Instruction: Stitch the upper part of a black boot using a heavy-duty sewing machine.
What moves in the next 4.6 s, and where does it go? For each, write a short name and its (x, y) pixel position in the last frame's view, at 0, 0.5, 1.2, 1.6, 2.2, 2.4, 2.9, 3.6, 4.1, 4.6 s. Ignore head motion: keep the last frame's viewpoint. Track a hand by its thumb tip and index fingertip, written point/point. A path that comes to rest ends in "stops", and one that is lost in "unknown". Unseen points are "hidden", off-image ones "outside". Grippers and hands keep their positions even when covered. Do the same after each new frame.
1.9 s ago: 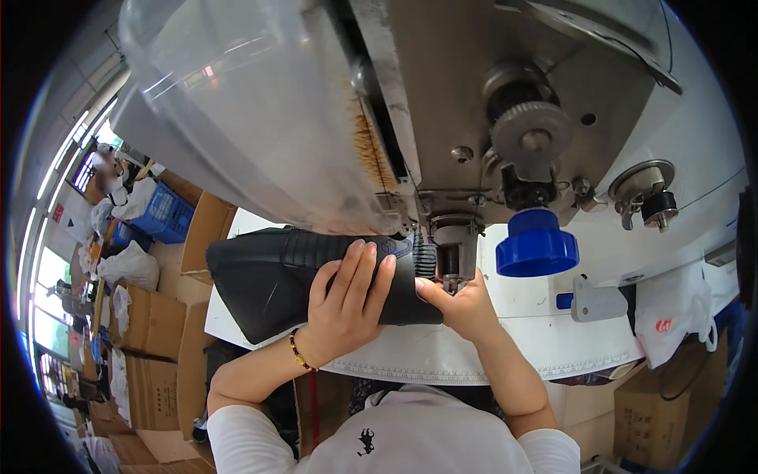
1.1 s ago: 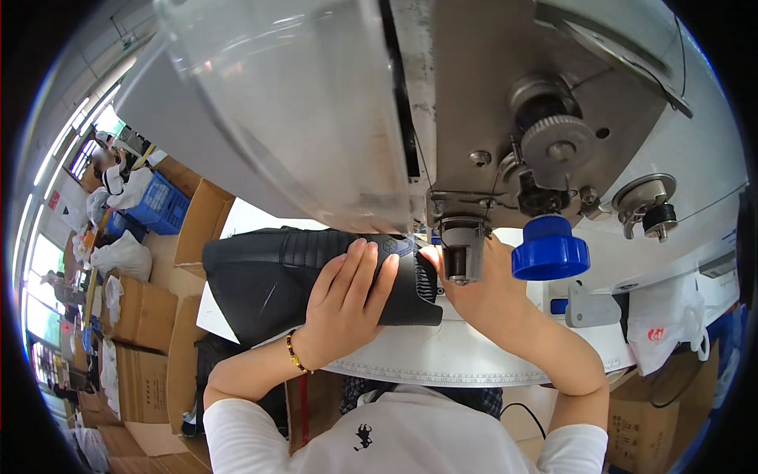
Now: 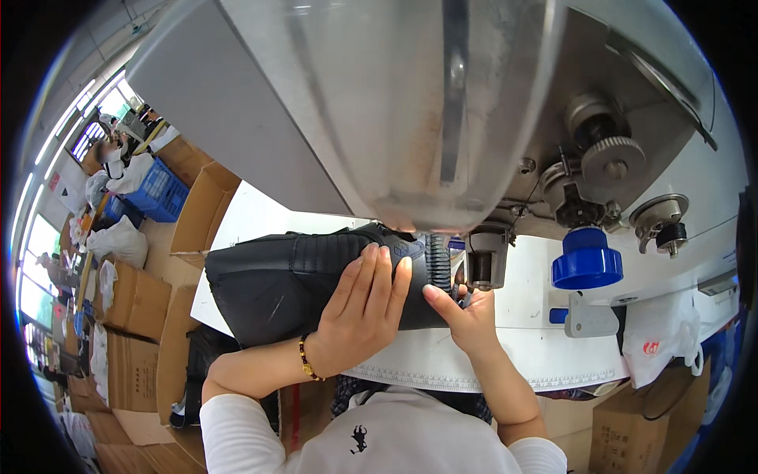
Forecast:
black boot upper: (320, 282) (322, 282) (320, 289) (316, 281) (316, 268) (317, 265) (310, 268) (308, 266) (311, 278) (311, 272)
left hand: (390, 290)/(400, 265) (392, 301)/(394, 260) (395, 293)/(400, 261) (394, 295)/(400, 250) (390, 307)/(404, 242) (391, 304)/(403, 242) (383, 314)/(397, 246) (373, 312)/(413, 288) (387, 318)/(419, 289) (383, 318)/(417, 288)
right hand: (429, 292)/(426, 284) (430, 286)/(439, 258) (437, 277)/(435, 272) (431, 278)/(435, 261) (429, 269)/(433, 256) (429, 267)/(434, 255) (453, 279)/(441, 289) (416, 317)/(423, 307) (448, 298)/(437, 305) (443, 296)/(439, 314)

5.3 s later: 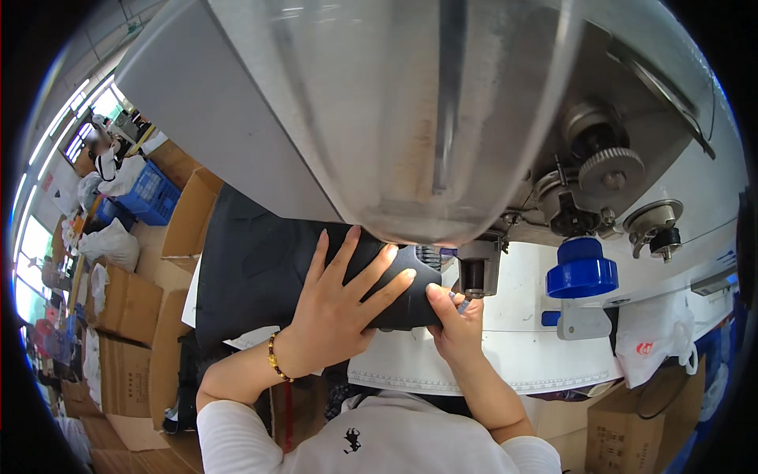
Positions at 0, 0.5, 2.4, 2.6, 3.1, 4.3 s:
black boot upper: (298, 267) (296, 261) (325, 240) (325, 236) (348, 240) (323, 239)
blue-handled thread snips: (459, 303) (459, 295) (430, 290) (418, 299) hidden hidden
left hand: (367, 317)/(411, 279) (367, 313)/(409, 273) (363, 291)/(395, 275) (385, 285)/(394, 263) (382, 286)/(406, 267) (378, 269)/(395, 257)
right hand: (431, 293)/(437, 305) (433, 278)/(433, 297) (398, 288)/(389, 287) (398, 301)/(387, 290) (475, 235)/(469, 232) (470, 204)/(461, 206)

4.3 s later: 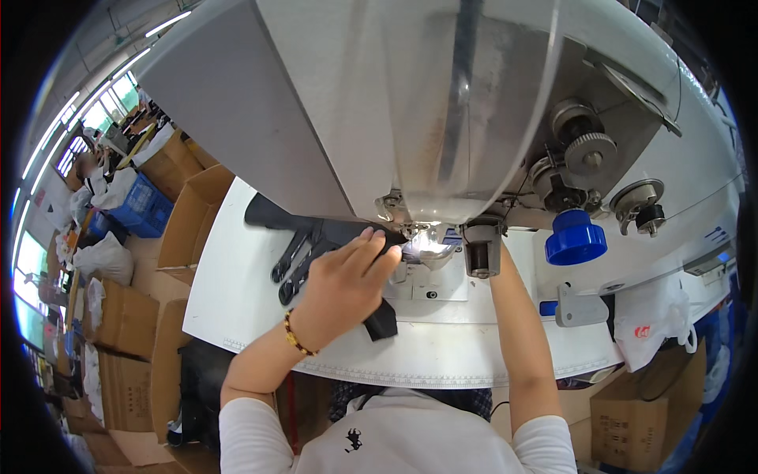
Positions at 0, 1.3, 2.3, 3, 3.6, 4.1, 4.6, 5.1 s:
black boot upper: (326, 239) (307, 256) (301, 264) (298, 249) (333, 296) (350, 318) (339, 324) (379, 301)
blue-handled thread snips: hidden (422, 305) (429, 305) (427, 281) (442, 273) (468, 259) (485, 265) (499, 258)
left hand: (380, 267)/(397, 254) (339, 304)/(392, 271) (360, 308)/(398, 268) (348, 278)/(395, 243) (365, 264)/(373, 221) (386, 253)/(375, 211) (221, 297)/(225, 284) (316, 363)/(290, 322)
right hand: (465, 200)/(457, 202) (391, 296)/(386, 286) (391, 303)/(389, 291) (389, 276)/(387, 271) (406, 275)/(408, 271) (441, 268)/(452, 270) (445, 275)/(475, 270) (467, 261)/(482, 251)

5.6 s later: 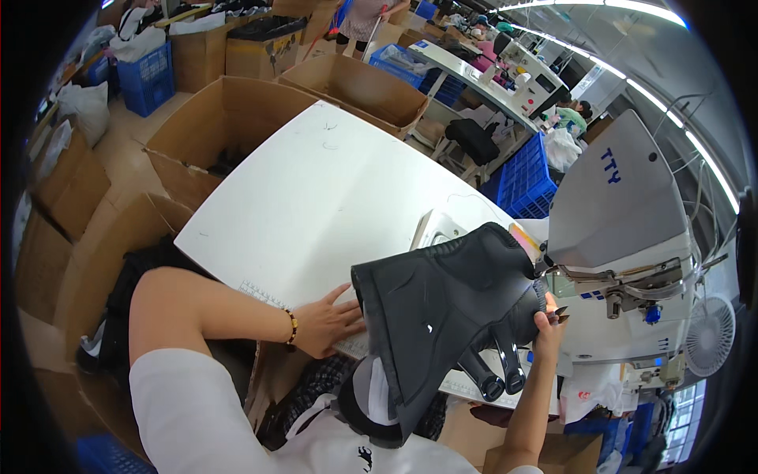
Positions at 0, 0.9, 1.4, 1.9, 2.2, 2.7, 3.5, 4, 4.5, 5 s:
black boot upper: (441, 310) (432, 302) (430, 305) (451, 335) (466, 341) (462, 343) (448, 331) (471, 336) (470, 324) (465, 331)
blue-handled thread snips: (553, 316) (531, 302) (535, 299) (554, 296) (549, 294) (550, 291) (534, 297) (542, 297) hidden hidden
left hand: (334, 351)/(367, 323) (244, 429)/(225, 416) (253, 440)/(250, 427) (413, 431)/(434, 403) (408, 395)/(419, 380) (412, 413)/(418, 400) (392, 384)/(395, 375) (513, 298)/(510, 246) (510, 289)/(509, 254) (517, 292)/(510, 270)
right hand: (539, 313)/(536, 309) (515, 303)/(519, 295) (520, 297)/(523, 290) (536, 296)/(544, 285) (530, 298)/(533, 296) (527, 297)/(531, 299) (509, 301)/(513, 294) (531, 289)/(518, 295) (531, 303)/(533, 304) (523, 300)/(528, 286)

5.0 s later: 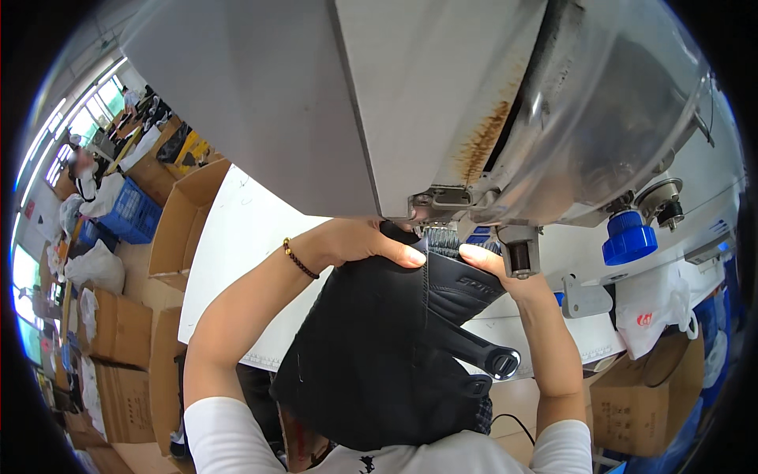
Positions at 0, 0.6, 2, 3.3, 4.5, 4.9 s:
black boot upper: (385, 332) (385, 329) (382, 334) (352, 286) (320, 278) (318, 277)
blue-handled thread snips: hidden hidden hidden (479, 256) (464, 288) (462, 287)
left hand: (422, 263)/(423, 232) (428, 266)/(418, 229) (433, 259)/(417, 229) (363, 395)/(360, 353) (385, 329)/(414, 292) (384, 327)/(414, 287)
right hand: (466, 257)/(475, 233) (465, 263)/(463, 242) (466, 256)/(467, 235) (438, 263)/(458, 265) (427, 287)/(423, 287) (424, 284)/(421, 286)

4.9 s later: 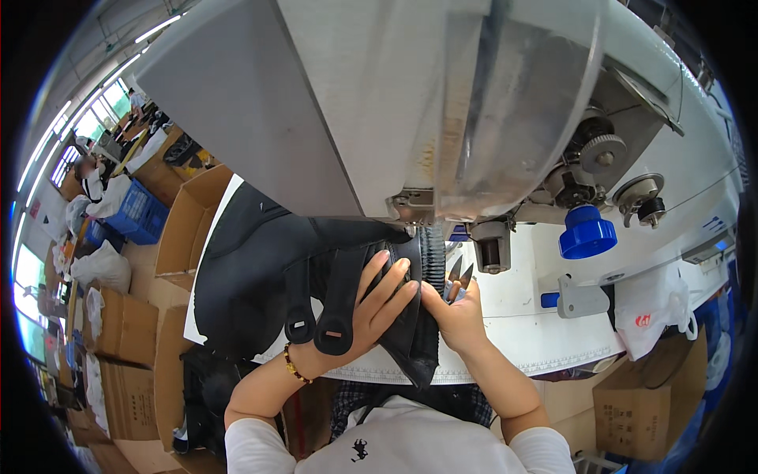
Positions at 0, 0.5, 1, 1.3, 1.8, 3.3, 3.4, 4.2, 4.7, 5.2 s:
black boot upper: (320, 275) (314, 272) (305, 270) (303, 268) (304, 266) (310, 267) (310, 267) (314, 257) (312, 264) (311, 254)
blue-handled thread snips: (457, 286) (451, 289) (445, 299) (444, 300) (451, 289) (457, 295) (457, 293) (458, 288) (459, 310) (459, 298)
left hand: (383, 324)/(410, 285) (375, 317)/(409, 284) (371, 314)/(410, 285) (370, 314)/(409, 286) (376, 307)/(408, 276) (376, 309)/(410, 272) (376, 308)/(410, 270) (369, 300)/(406, 270) (370, 305)/(407, 278) (364, 297)/(411, 266)
right hand: (420, 283)/(418, 285) (410, 298)/(412, 286) (401, 305)/(404, 295) (402, 307)/(407, 297) (406, 298)/(410, 282) (418, 296)/(420, 289) (420, 291)/(423, 285) (418, 305)/(431, 315) (413, 317)/(428, 329) (416, 305)/(421, 303)

